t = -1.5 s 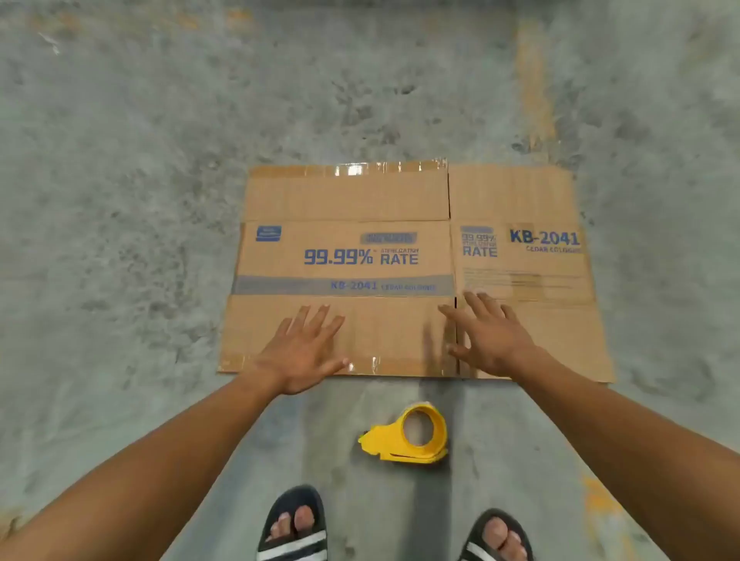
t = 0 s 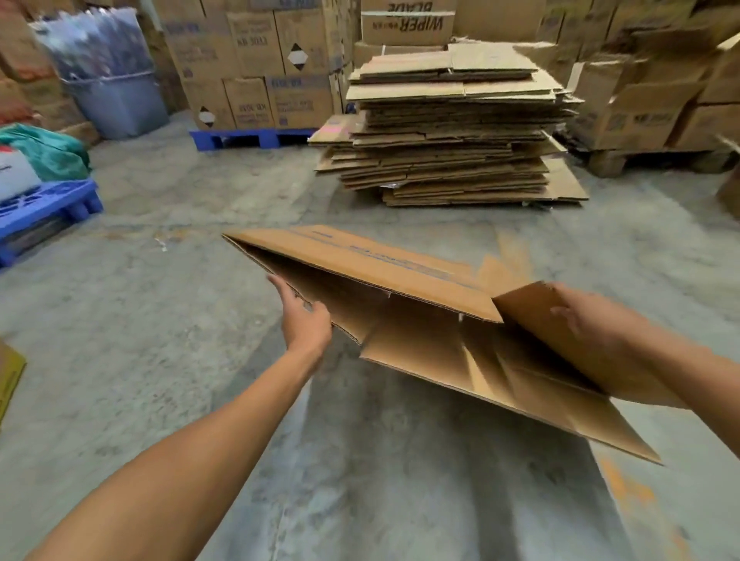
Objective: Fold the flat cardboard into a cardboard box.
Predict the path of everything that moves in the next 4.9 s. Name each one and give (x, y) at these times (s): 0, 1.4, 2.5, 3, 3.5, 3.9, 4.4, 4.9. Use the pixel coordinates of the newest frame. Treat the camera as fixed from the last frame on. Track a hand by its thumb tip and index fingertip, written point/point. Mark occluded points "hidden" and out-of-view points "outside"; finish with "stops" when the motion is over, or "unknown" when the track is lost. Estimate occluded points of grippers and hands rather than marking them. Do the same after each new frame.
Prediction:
brown cardboard box with blue print: (445, 324) (447, 326) (452, 348) (455, 356) (448, 361) (445, 351) (455, 358) (448, 381)
left hand: (316, 304)/(267, 271) (325, 238)/(291, 182) (413, 314)/(392, 285) (392, 347)/(387, 305) (397, 338)/(386, 306) (341, 312)/(360, 304) (359, 294)/(340, 271) (344, 305)/(318, 284)
right hand: (559, 309)/(542, 291) (543, 217)/(543, 185) (495, 285)/(491, 273) (480, 246)/(487, 260) (475, 287)/(485, 283) (469, 253)/(501, 293) (524, 288)/(530, 277) (554, 300)/(570, 285)

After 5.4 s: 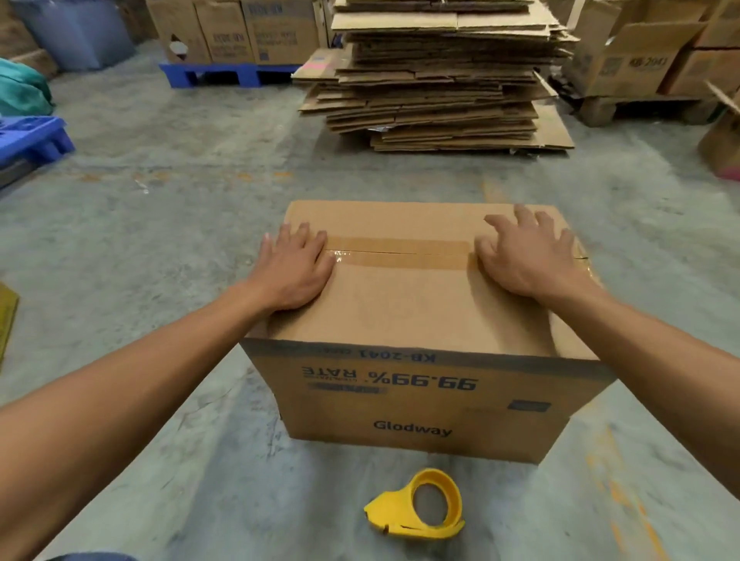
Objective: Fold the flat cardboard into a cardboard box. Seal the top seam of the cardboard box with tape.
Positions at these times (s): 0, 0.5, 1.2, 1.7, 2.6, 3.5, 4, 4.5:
brown cardboard box with blue print: (422, 327) (440, 312) (440, 312) (436, 322) (433, 328) stops
yellow tape dispenser: (419, 508) (419, 508) (395, 487) (363, 355) (493, 240) (418, 220) (382, 232) (378, 234)
left hand: (330, 251)/(321, 229) (356, 262)/(353, 234) (356, 259)/(352, 232) (339, 237)/(351, 232) (427, 219)/(432, 229) (258, 228)/(259, 225) (248, 242)/(250, 243) (259, 251)/(258, 258)
right hand: (483, 235)/(489, 219) (377, 501)/(355, 486) (411, 518)/(362, 466) (356, 339)/(314, 319) (501, 190)/(453, 184) (402, 200)/(372, 186) (358, 220)/(339, 211) (355, 224)/(337, 215)

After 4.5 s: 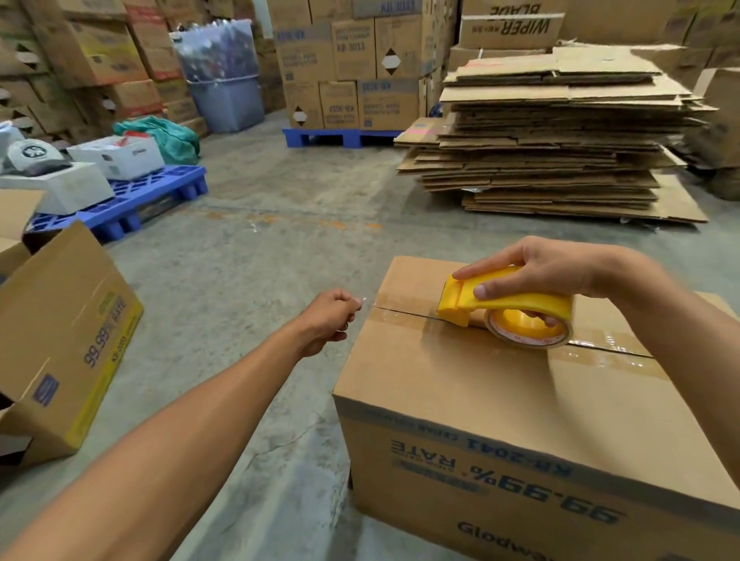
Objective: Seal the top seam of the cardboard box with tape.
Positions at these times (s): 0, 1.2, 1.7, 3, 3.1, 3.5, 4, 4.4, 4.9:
brown cardboard box with blue print: (532, 411) (546, 425) (535, 424) (507, 409) (505, 405) (504, 405) (489, 394) stops
yellow tape dispenser: (509, 305) (527, 313) (730, 347) outside outside outside outside outside outside
left hand: (359, 300)/(357, 307) (451, 337)/(429, 288) (457, 337)/(432, 288) (653, 384)/(601, 314) (655, 384)/(604, 315) outside/(737, 318) outside outside outside
right hand: (480, 290)/(454, 277) (490, 304)/(463, 290) (687, 341)/(630, 319) outside outside outside outside outside outside

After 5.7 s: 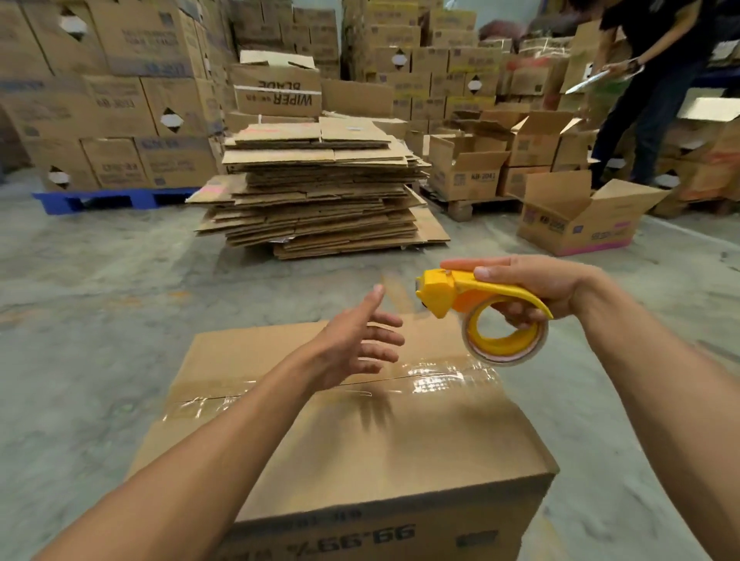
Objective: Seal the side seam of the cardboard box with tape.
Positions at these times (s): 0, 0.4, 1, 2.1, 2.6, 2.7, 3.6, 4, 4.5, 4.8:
yellow tape dispenser: (486, 312) (451, 331) (616, 392) (508, 386) (509, 386) (509, 387) (550, 438) (574, 520) (575, 533) outside
left hand: (382, 287)/(401, 329) (392, 331)/(398, 338) (410, 315)/(412, 321) (447, 302)/(446, 304) (450, 277)/(440, 271) (443, 256)/(448, 263) (472, 333)/(493, 327) (480, 342)/(494, 328) (548, 412)/(544, 415) (546, 414)/(541, 424)
right hand: (474, 275)/(443, 266) (440, 299)/(408, 287) (596, 352)/(559, 327) (482, 337)/(483, 318) (483, 339)/(482, 318) (484, 340)/(483, 318) (524, 377)/(522, 351) (547, 454)/(546, 410) (549, 469)/(546, 419) outside/(594, 504)

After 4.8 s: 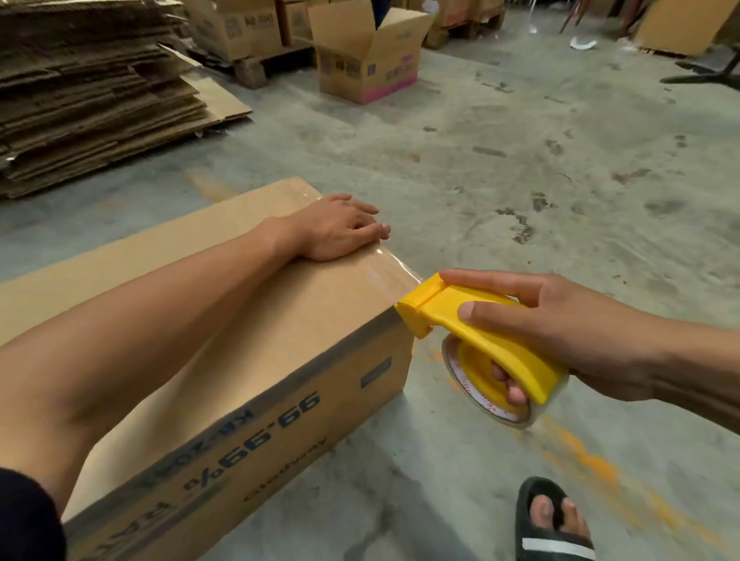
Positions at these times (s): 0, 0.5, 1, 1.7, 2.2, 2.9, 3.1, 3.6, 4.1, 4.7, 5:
brown cardboard box with blue print: (225, 353) (229, 347) (220, 344) (207, 377) (256, 333) (292, 329) (294, 331) (353, 357) (333, 349) stops
yellow tape dispenser: (486, 347) (529, 435) (480, 289) (146, 172) (34, 216) (174, 168) (148, 182) (236, 232) (352, 260) (352, 262) (349, 283)
left hand: (384, 228)/(384, 242) (382, 225)/(375, 236) (421, 284)/(438, 261) (229, 414)/(218, 317) (199, 411)/(207, 342) (192, 278)/(166, 245) (157, 284)/(125, 257) (263, 327)/(231, 312) (265, 259)/(295, 288) (294, 277)/(303, 284) (285, 308)/(283, 304)
right hand: (454, 300)/(431, 263) (478, 376)/(467, 387) (453, 252)/(451, 261) (100, 120)/(110, 100) outside (123, 115)/(116, 96) (94, 130)/(86, 109) (196, 195)/(176, 185) (325, 219)/(295, 230) (324, 223)/(293, 232) (321, 252)/(293, 256)

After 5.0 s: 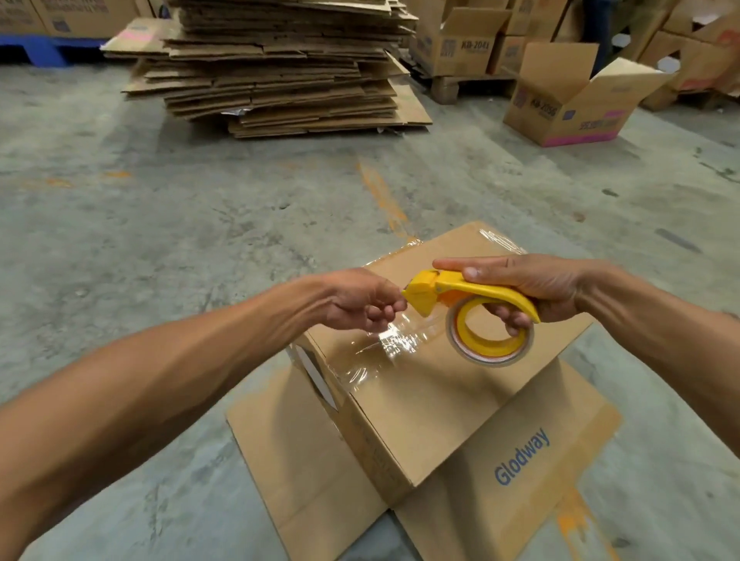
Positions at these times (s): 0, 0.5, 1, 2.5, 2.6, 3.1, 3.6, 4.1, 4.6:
brown cardboard box with blue print: (434, 370) (434, 370) (434, 370) (430, 369) (430, 370) (437, 368) (447, 362) (468, 394) (470, 400)
yellow tape dispenser: (476, 312) (420, 362) (386, 377) (376, 397) (383, 408) (456, 493) (454, 486) outside outside
left hand: (401, 307)/(403, 303) (316, 281)/(318, 282) (295, 286)/(297, 288) (366, 312)/(383, 294) (367, 323)/(383, 298) (399, 348)/(416, 315) (426, 398)/(451, 371) (426, 400)/(452, 371) (431, 419)/(454, 370)
right hand: (464, 272)/(435, 264) (394, 325)/(382, 304) (356, 340)/(349, 313) (343, 358)/(339, 332) (351, 370)/(346, 343) (424, 451)/(410, 417) (420, 444)/(408, 415) (487, 518)/(467, 480) (507, 532)/(483, 501)

